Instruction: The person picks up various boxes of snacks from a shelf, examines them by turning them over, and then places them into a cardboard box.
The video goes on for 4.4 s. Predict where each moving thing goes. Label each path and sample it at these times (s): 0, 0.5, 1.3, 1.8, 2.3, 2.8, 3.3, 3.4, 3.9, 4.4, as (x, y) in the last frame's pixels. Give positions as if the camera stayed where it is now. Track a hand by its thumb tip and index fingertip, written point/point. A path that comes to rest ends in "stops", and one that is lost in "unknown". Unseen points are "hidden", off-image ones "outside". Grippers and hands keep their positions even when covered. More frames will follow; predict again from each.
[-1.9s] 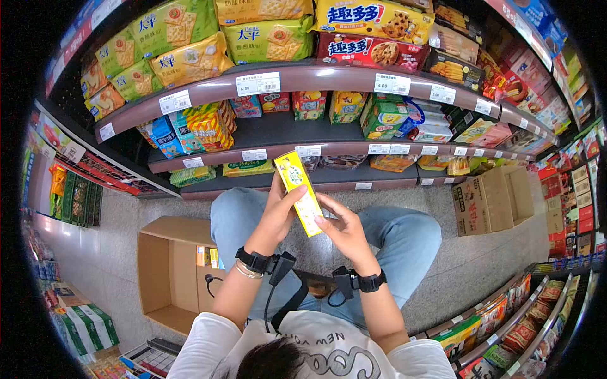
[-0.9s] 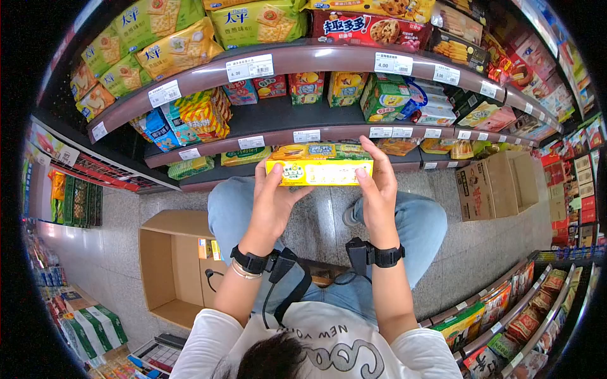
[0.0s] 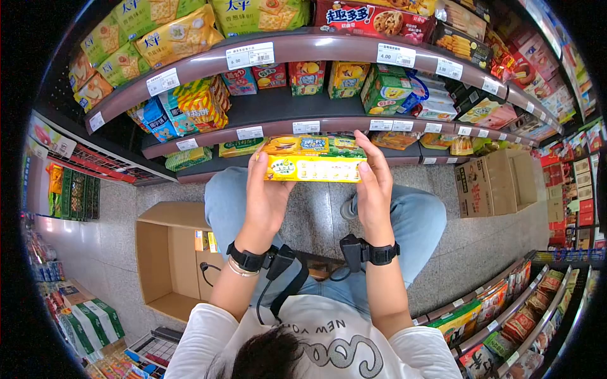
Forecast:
yellow snack box: (314, 161) (312, 162) (313, 162) (316, 164) (317, 164) (317, 166) (310, 168) (309, 164) (310, 165) (300, 161)
left hand: (257, 153)/(278, 142) (255, 153)/(276, 143) (255, 154)/(276, 144) (257, 155)/(279, 145) (259, 156)/(279, 147) (262, 159)/(278, 150) (262, 158)/(270, 149) (260, 157)/(269, 148) (260, 160)/(265, 148) unknown
right hand: (361, 164)/(359, 141) (358, 169)/(359, 141) (358, 174)/(361, 142) (363, 174)/(367, 142) (359, 176)/(366, 145) (359, 174)/(362, 151) (349, 188)/(358, 163) (340, 193)/(347, 165) (351, 178)/(363, 156) (336, 183)/(348, 154)

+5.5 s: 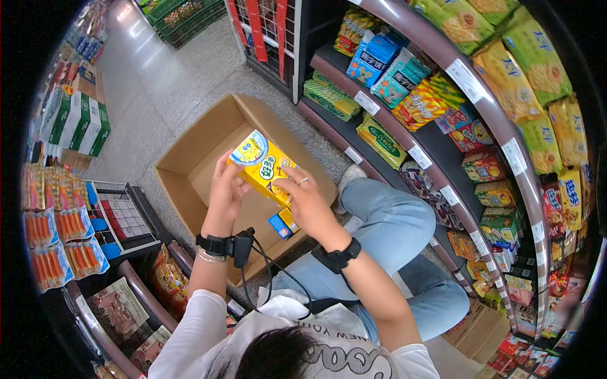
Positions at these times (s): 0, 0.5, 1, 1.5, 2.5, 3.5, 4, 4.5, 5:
yellow snack box: (265, 167) (237, 159) (265, 161) (272, 166) (268, 158) (276, 167) stops
left hand: (238, 161)/(238, 152) (236, 164)/(228, 152) (264, 170)/(259, 159) (272, 171)/(266, 162) (274, 154)/(266, 157) (299, 139)/(302, 135) (483, 199)/(484, 191) (494, 227)/(495, 217) (500, 244)/(504, 223)
right hand: (295, 198)/(279, 183) (295, 171)/(291, 161) (301, 166)/(299, 159) (298, 166)/(297, 158) (296, 163)/(297, 157) (336, 162)/(336, 157) (479, 221)/(482, 215) (507, 248)/(524, 243) (500, 249)/(508, 249)

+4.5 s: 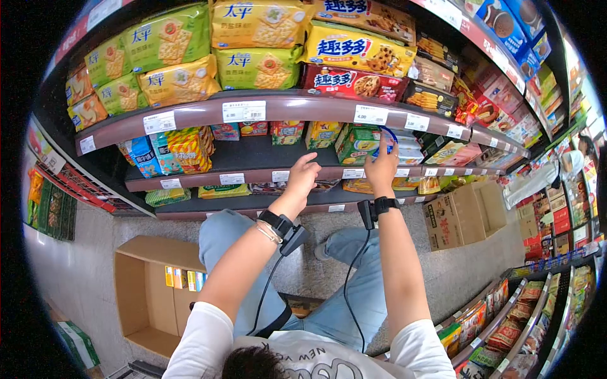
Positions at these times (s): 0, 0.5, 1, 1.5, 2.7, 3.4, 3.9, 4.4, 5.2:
green and red snack box: (359, 144) (360, 149) (343, 166) (319, 204) (294, 199) (290, 194) (166, 242) (130, 289) (174, 302)
left hand: (319, 165)/(317, 155) (357, 164)/(345, 143) (338, 169)/(328, 153) (313, 210)/(311, 196) (285, 204)/(299, 192) (275, 196)/(282, 181) (147, 250)/(147, 228) (130, 292)/(128, 282) (181, 309)/(172, 302)
right hand: (371, 157)/(383, 135) (370, 163)/(379, 154) (357, 173)/(369, 154) (336, 199)/(339, 186) (298, 234)/(316, 203) (311, 221)/(323, 197) (186, 278)/(184, 245) (160, 312)/(133, 290) (183, 300)/(169, 287)

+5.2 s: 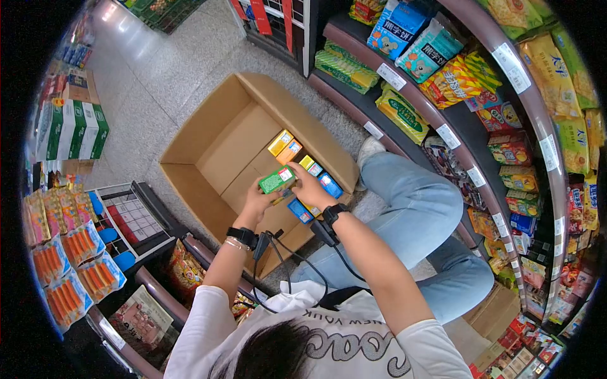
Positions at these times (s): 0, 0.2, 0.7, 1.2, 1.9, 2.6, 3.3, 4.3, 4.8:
green and red snack box: (277, 181) (278, 188) (290, 190) (293, 188) (295, 188) (294, 199) hidden hidden hidden
yellow and green snack box: (519, 178) (519, 178) (519, 178) (519, 178) (519, 178) (519, 178) (519, 178) (525, 190) (524, 189)
left hand: (281, 195)/(272, 179) (280, 198)/(272, 183) (293, 198)/(282, 191) (299, 194)/(288, 186) (297, 198)/(292, 183) (294, 179)/(291, 169) (497, 206)/(500, 198) (527, 201)/(536, 186) (527, 198)/(535, 184)
right hand: (293, 189)/(287, 164) (296, 198)/(290, 175) (306, 198)/(302, 183) (316, 183)/(312, 177) (316, 181)/(313, 175) (309, 163)/(308, 156) (498, 211)/(499, 203) (520, 216)/(520, 210) (519, 209)/(529, 209)

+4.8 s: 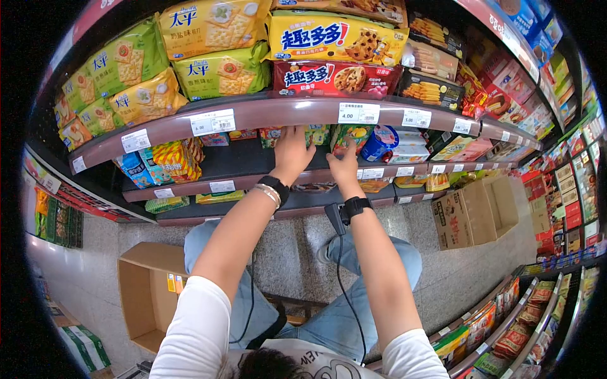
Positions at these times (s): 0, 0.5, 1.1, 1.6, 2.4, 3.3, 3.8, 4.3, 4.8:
green and red snack box: (348, 138) (352, 137) (347, 137) (316, 199) (290, 208) (274, 207) (158, 280) (150, 307) (175, 309)
left hand: (313, 143)/(303, 124) (342, 147)/(341, 121) (341, 147)/(331, 125) (297, 174)/(293, 161) (285, 197)/(263, 177) (241, 200)/(238, 183) (136, 275)/(131, 259) (148, 312)/(141, 306) (178, 312)/(169, 310)
right hand: (329, 155)/(345, 138) (356, 148)/(372, 125) (359, 150)/(371, 133) (329, 194)/(331, 179) (291, 234)/(305, 214) (319, 225)/(290, 222) (181, 293)/(176, 265) (162, 306)/(152, 293) (171, 296)/(172, 291)

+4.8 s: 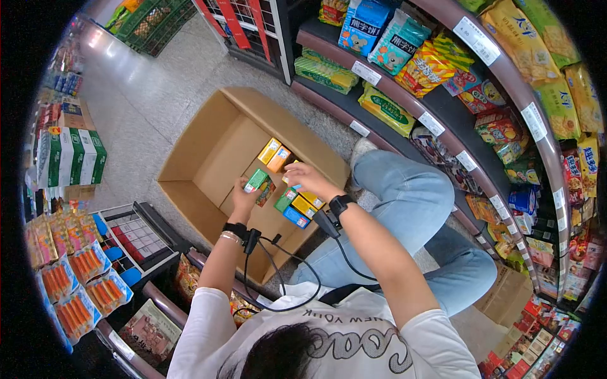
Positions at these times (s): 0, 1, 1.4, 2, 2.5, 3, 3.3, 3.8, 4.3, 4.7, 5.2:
green and red snack box: (259, 185) (277, 189) stops
left hand: (260, 191)/(249, 181) (277, 193)/(269, 191) (273, 192)/(269, 189) (271, 193)/(262, 189) (321, 152)/(317, 144) (501, 187)/(502, 180) (500, 183)/(500, 179) (501, 169)/(501, 168) stops
right hand: (287, 177)/(285, 170) (294, 173)/(294, 168) (298, 175)/(299, 168) (301, 182)/(303, 174) (372, 170)/(364, 155) (500, 215)/(499, 205) (502, 212)/(506, 203) (524, 156)/(527, 154) stops

